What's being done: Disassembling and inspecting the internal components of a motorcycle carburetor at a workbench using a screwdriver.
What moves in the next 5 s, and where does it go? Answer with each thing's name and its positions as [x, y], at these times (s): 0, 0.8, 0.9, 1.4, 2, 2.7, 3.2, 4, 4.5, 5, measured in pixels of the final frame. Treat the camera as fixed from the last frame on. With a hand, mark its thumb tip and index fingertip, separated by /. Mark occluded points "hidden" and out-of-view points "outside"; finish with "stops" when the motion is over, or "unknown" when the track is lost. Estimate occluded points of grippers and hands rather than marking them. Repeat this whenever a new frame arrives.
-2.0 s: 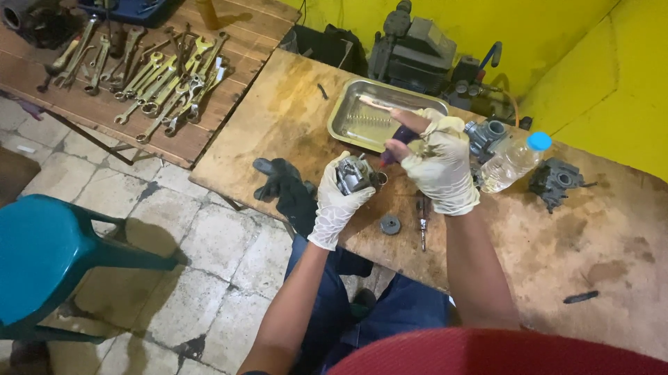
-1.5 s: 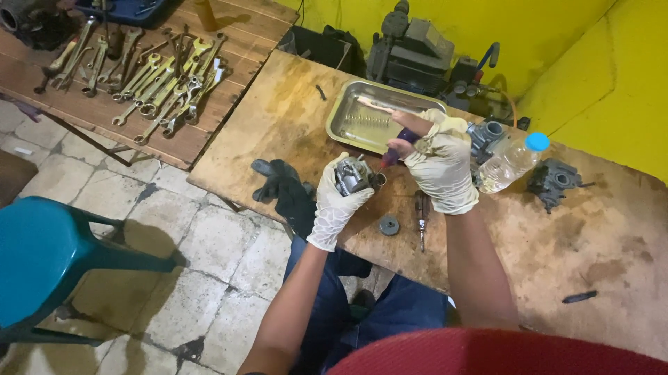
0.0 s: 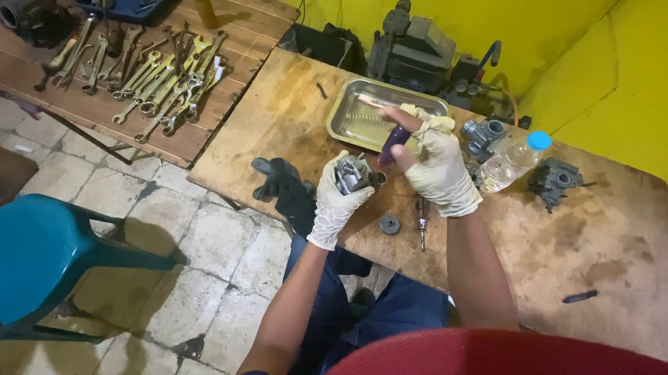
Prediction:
screwdriver with purple and red handle: [390, 149] [394, 149] [392, 149] [393, 148] [402, 138] [355, 140] [339, 137] [335, 139] [339, 138] [342, 136]
right hand: [381, 146]/[387, 114] [385, 143]/[389, 116] [392, 141]/[384, 115] [380, 148]/[386, 119] [400, 132]/[418, 95] [349, 135]/[356, 101] [329, 130]/[326, 102] [327, 136]/[322, 105] [329, 129]/[323, 106] [326, 122]/[333, 107]

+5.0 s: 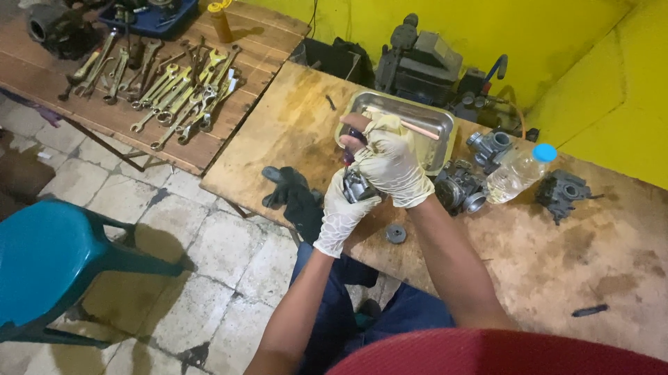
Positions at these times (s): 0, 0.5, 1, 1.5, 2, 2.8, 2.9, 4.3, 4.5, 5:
screwdriver with purple and red handle: [352, 146] [368, 146] [412, 156] [405, 156] [396, 158] [390, 146] [393, 147] [425, 188] [426, 198] [428, 212]
left hand: [382, 195]/[353, 166] [384, 198]/[356, 166] [375, 203]/[345, 163] [373, 204]/[347, 162] [378, 202]/[349, 163] [376, 202]/[349, 164] [378, 202]/[351, 164] [350, 184]/[358, 165] stops
right hand: [337, 132]/[344, 119] [358, 143]/[374, 105] [406, 154]/[423, 118] [399, 154]/[407, 118] [383, 157]/[392, 140] [390, 118]/[381, 138] [395, 117]/[388, 140] [437, 176]/[426, 176] [427, 189]/[438, 202] [436, 228]/[444, 236]

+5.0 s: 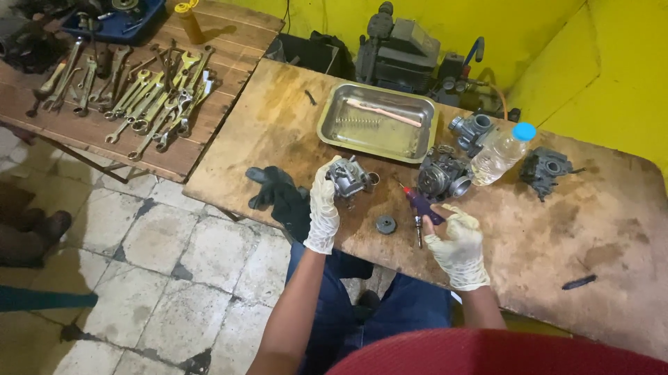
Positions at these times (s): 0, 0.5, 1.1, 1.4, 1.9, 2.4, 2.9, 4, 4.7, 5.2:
small silver carburetor body: [349, 177] [346, 177] [346, 177] [343, 176] [310, 166] [336, 181] [348, 197] [354, 210] stops
screwdriver with purple and red handle: [415, 200] [403, 196] [401, 196] [401, 195] [405, 192] [425, 210] [400, 238] [390, 251] [394, 258] [390, 259]
left hand: [332, 179]/[340, 159] [366, 193]/[338, 158] [368, 191]/[338, 160] [365, 190]/[331, 159] [335, 176]/[295, 148] [349, 198]/[330, 157] [355, 210]/[348, 175] [363, 236]/[371, 194] [359, 233]/[361, 197] [360, 225]/[357, 192]
right hand: [424, 215]/[433, 222] [408, 223]/[426, 228] [403, 225]/[421, 226] [404, 223]/[416, 221] [405, 212]/[421, 215] [440, 236]/[438, 229] [424, 264]/[422, 252] [413, 270]/[409, 269] [415, 283]/[413, 273] [410, 283]/[410, 272]

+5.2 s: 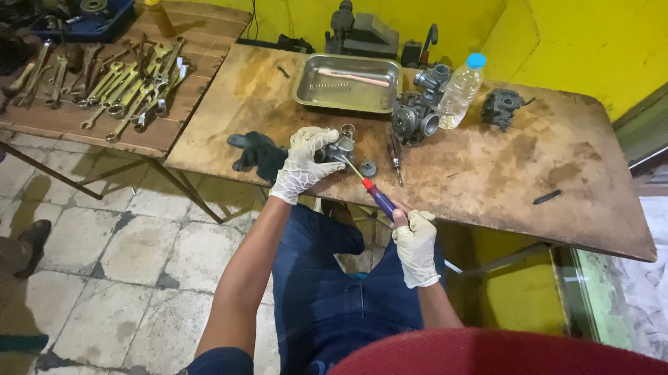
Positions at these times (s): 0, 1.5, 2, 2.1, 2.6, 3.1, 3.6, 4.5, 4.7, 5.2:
screwdriver with purple and red handle: [375, 193] [376, 183] [373, 178] [375, 177] [374, 179] [378, 175] [378, 173] [377, 176] [376, 179] [390, 174]
right hand: [395, 212]/[394, 202] [386, 199]/[404, 208] [382, 191]/[395, 194] [385, 187]/[388, 173] [380, 189]/[395, 201] [382, 185]/[395, 187] [373, 177]/[392, 172] [371, 182]/[392, 177] [370, 185]/[390, 184] [385, 179]/[407, 176]

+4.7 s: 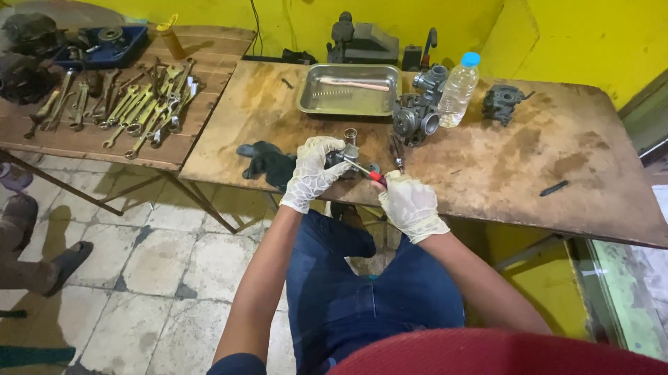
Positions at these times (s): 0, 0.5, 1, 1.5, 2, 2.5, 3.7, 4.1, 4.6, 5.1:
small silver carburetor body: [341, 157] [339, 158] [338, 158] [332, 157] [336, 157] [336, 153] [328, 158] stops
screwdriver with purple and red handle: [380, 179] [394, 173] [384, 168] [359, 146] [360, 159] [372, 167] [374, 189] [372, 187] [371, 188] [374, 181]
left hand: [350, 166]/[343, 148] [345, 164]/[337, 144] [344, 164]/[335, 143] [315, 148]/[329, 142] [348, 172]/[343, 141] [350, 166]/[341, 142] [333, 160]/[334, 140] stops
right hand: [374, 185]/[394, 183] [389, 179]/[410, 175] [380, 174]/[391, 174] [343, 164]/[357, 160] [347, 175]/[360, 174] [368, 183]/[377, 178] [376, 201]/[386, 201] [377, 200]/[384, 198] [371, 196]/[381, 195] [382, 192]/[386, 189]

